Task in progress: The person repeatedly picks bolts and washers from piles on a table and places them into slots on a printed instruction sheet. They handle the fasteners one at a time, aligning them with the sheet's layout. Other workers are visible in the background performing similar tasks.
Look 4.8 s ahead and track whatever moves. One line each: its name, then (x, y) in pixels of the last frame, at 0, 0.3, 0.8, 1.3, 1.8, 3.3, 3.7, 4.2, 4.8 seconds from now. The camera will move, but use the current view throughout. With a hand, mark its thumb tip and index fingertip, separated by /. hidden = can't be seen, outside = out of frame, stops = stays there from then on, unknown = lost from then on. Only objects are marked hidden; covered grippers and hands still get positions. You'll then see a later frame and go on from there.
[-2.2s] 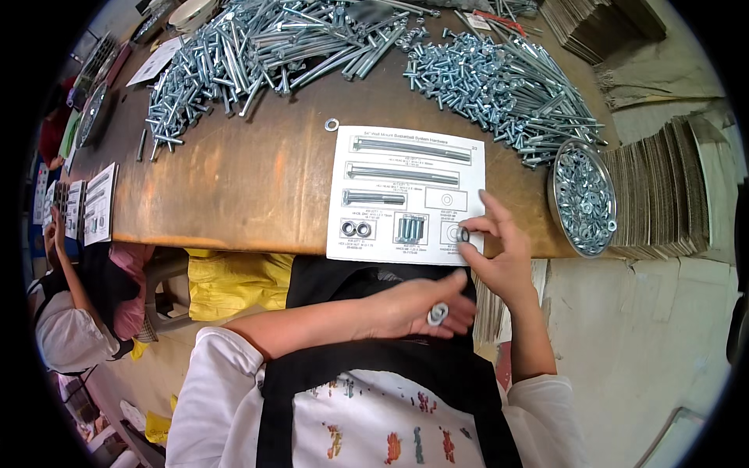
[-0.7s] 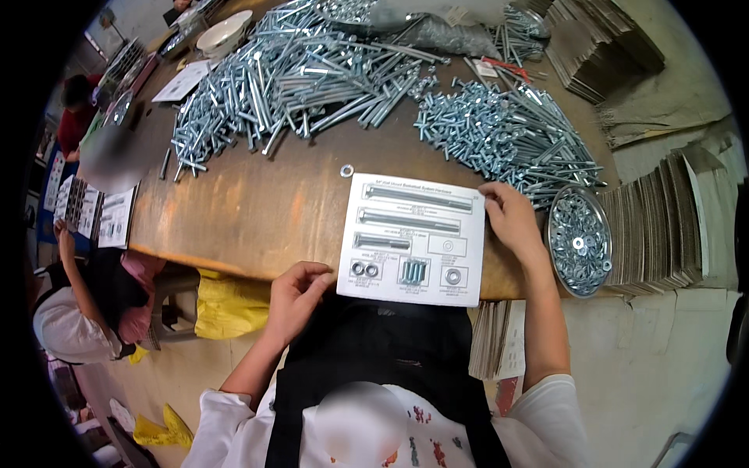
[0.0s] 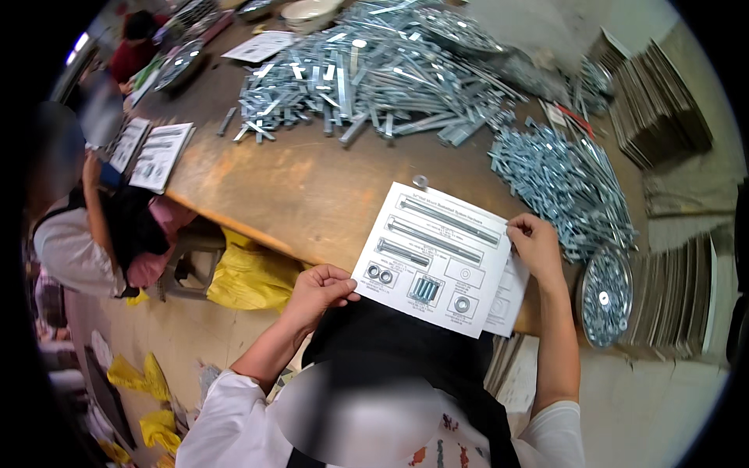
printed sheet loaded with fasteners: (432, 257) (332, 234) (233, 206) (221, 194) stops
printed hardware layout sheet: (260, 46) (260, 46) (260, 46) (260, 46) (261, 50) (475, 201) (467, 259) stops
left hand: (352, 281)/(351, 280) (268, 262)/(268, 260) (194, 234)/(194, 233) (157, 165)/(163, 167) (251, 61)/(254, 65) (458, 331)/(463, 328) (402, 239)/(406, 216) (411, 270)/(404, 229) (390, 148)/(389, 128)
right hand: (511, 231)/(510, 229) (425, 192)/(423, 191) (306, 171)/(306, 170) (315, 160)/(327, 160) (314, 166)/(328, 167) (515, 249)/(527, 222) (514, 293)/(522, 272) (510, 296)/(526, 270) (491, 192)/(495, 168)

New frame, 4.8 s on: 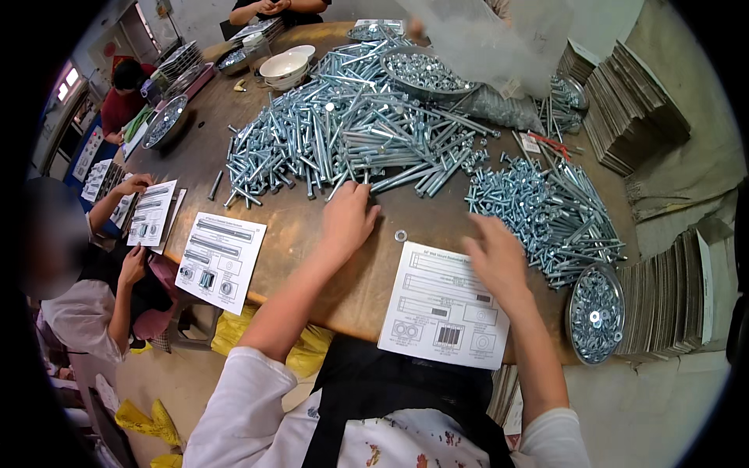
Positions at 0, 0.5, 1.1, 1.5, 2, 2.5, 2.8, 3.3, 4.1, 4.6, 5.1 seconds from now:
medium-length hex bolt: hidden (412, 262) (453, 285) stops
short hex bolt: hidden hidden hidden hidden hidden hidden (379, 282) (429, 301) stops
left hand: (373, 206)/(370, 187) (375, 294)/(373, 290) (406, 293)/(411, 271) (413, 292)/(414, 270) (396, 262)/(395, 250) (299, 190)/(300, 188) (356, 296)/(363, 289) (400, 310)/(405, 293) (349, 257)/(352, 254) (356, 259)/(357, 254) (384, 247)/(389, 242)
right hand: (470, 240)/(472, 217) (457, 259)/(458, 233) (491, 307)/(497, 290) (496, 305)/(497, 294) (498, 307)/(500, 293) (508, 302)/(507, 292) (502, 305)/(500, 297) (447, 313)/(447, 305) (479, 300)/(482, 287) (581, 237)/(578, 233) (567, 252)/(571, 245)

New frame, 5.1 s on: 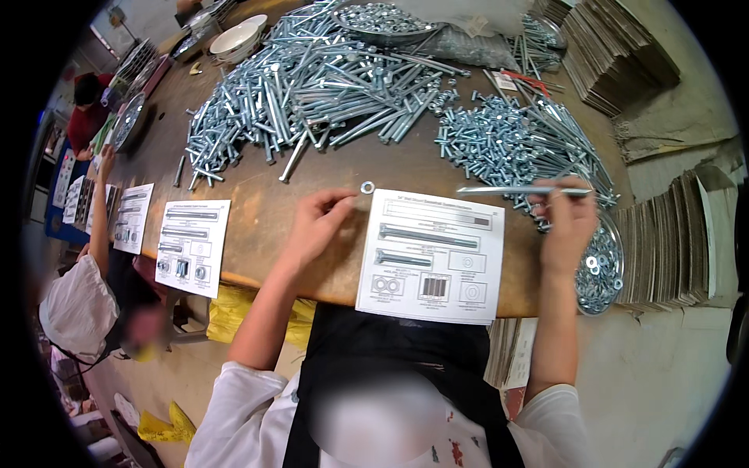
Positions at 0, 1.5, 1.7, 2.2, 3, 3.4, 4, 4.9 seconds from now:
long hex bolt: (523, 190) (441, 215) stops
small silver bolt: hidden hidden (467, 158) (440, 291) stops
small silver bolt: hidden hidden (512, 188) (448, 292) (444, 295) (444, 295) (445, 292) (441, 289)
small silver bolt: hidden hidden hidden hidden (513, 205) (455, 260) (438, 289) (434, 287)
left hand: (350, 200)/(357, 195) (456, 172)/(465, 168) (459, 169)/(461, 167) (441, 308)/(434, 296) (484, 189)/(486, 189) (412, 297)/(418, 290) (432, 303)/(445, 264) (432, 305)/(443, 267)
right hand: (556, 189)/(560, 181) (503, 195)/(506, 194) (505, 193)/(509, 191) (453, 295)/(450, 290) (517, 206)/(522, 206) (466, 258)/(466, 254) (453, 289)/(453, 282) (467, 281)/(467, 268)

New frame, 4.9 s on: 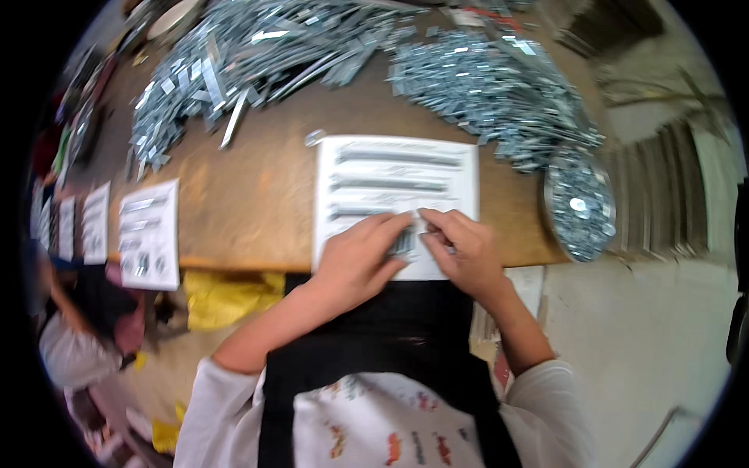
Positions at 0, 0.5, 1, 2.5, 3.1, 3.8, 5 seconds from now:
flat steel washer: hidden hidden (495, 225) (447, 242) (207, 254) stops
steel hex nut: hidden hidden hidden hidden hidden (335, 88) (150, 263)
left hand: (401, 262)/(406, 217) (391, 270)/(402, 259) (436, 250)/(451, 231) (440, 298)/(458, 292) (445, 123)/(450, 106) (337, 94)/(340, 76) (303, 250)/(303, 239)
right hand: (437, 231)/(436, 215) (556, 199)/(556, 187) (500, 226)/(513, 204) (452, 247)/(442, 212) (573, 195)/(579, 189) (400, 64)/(409, 63) (473, 161)/(472, 145)

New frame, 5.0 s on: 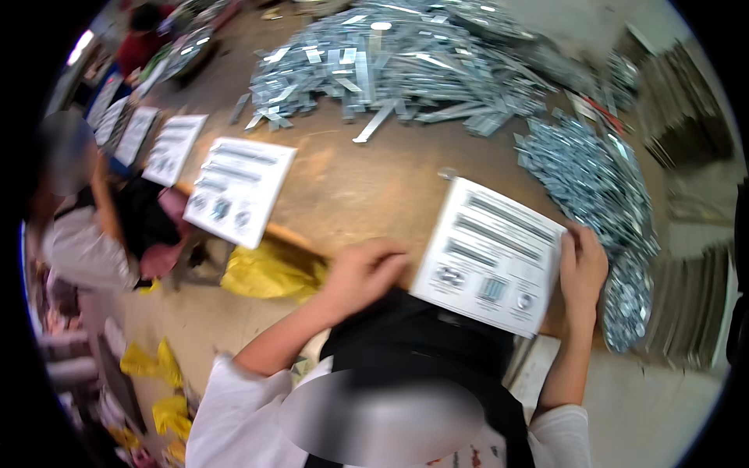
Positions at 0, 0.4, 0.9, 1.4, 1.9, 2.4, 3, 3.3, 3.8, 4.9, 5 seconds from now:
printed hardware layout sheet: (489, 256) (495, 256) (438, 249) (347, 214) (322, 208) (301, 193) stops
printed hardware layout sheet: hidden hidden (463, 259) (463, 259) (463, 259) (463, 259) (463, 251) (483, 252) (486, 259) stops
long hex bolt: hidden hidden hidden hidden hidden hidden hidden hidden (625, 195) (511, 223) (510, 222)
left hand: (404, 266)/(406, 256) (408, 288)/(410, 281) (359, 277)/(360, 272) (282, 254)/(289, 246) (263, 242)/(268, 240) (238, 233)/(245, 233) (406, 250)/(399, 210) (433, 272)/(432, 218) (427, 273)/(442, 222) (475, 156)/(472, 138) (474, 150)/(470, 134)
right hand: (565, 241)/(567, 228) (569, 240)/(567, 233) (523, 222)/(521, 214) (430, 172)/(428, 167) (402, 173)/(404, 166) (376, 163)/(375, 153) (520, 299)/(553, 271) (558, 276)/(572, 260) (627, 202)/(626, 197) (566, 245)/(575, 230) (562, 243)/(570, 229)

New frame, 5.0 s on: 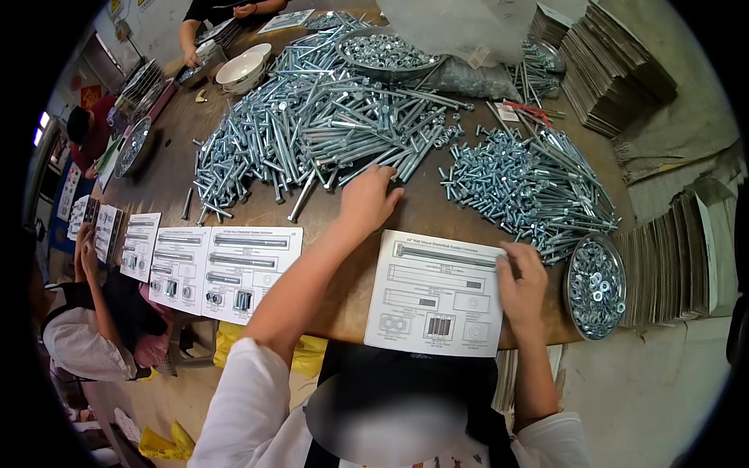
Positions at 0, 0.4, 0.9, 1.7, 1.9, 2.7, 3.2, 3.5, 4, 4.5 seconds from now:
medium-length hex bolt: hidden (368, 174) (362, 213) (431, 275) stops
short hex bolt: hidden hidden hidden hidden hidden hidden hidden (262, 142) (311, 194) (410, 294)
left hand: (399, 198)/(393, 183) (374, 189)/(367, 184) (327, 235)/(331, 227) (388, 274)/(388, 255) (291, 200)/(282, 197) (296, 169)/(282, 177) (283, 143)/(271, 143) (270, 143)/(263, 141) (294, 181)/(295, 180) (385, 306)/(382, 291)
right hand: (504, 262)/(508, 247) (500, 253)/(499, 245) (532, 272)/(530, 263) (483, 288)/(483, 278) (504, 288)/(507, 269) (517, 279)/(514, 271) (508, 276)/(506, 270) (512, 273)/(510, 264) (510, 285)/(510, 275) (433, 305)/(429, 298)

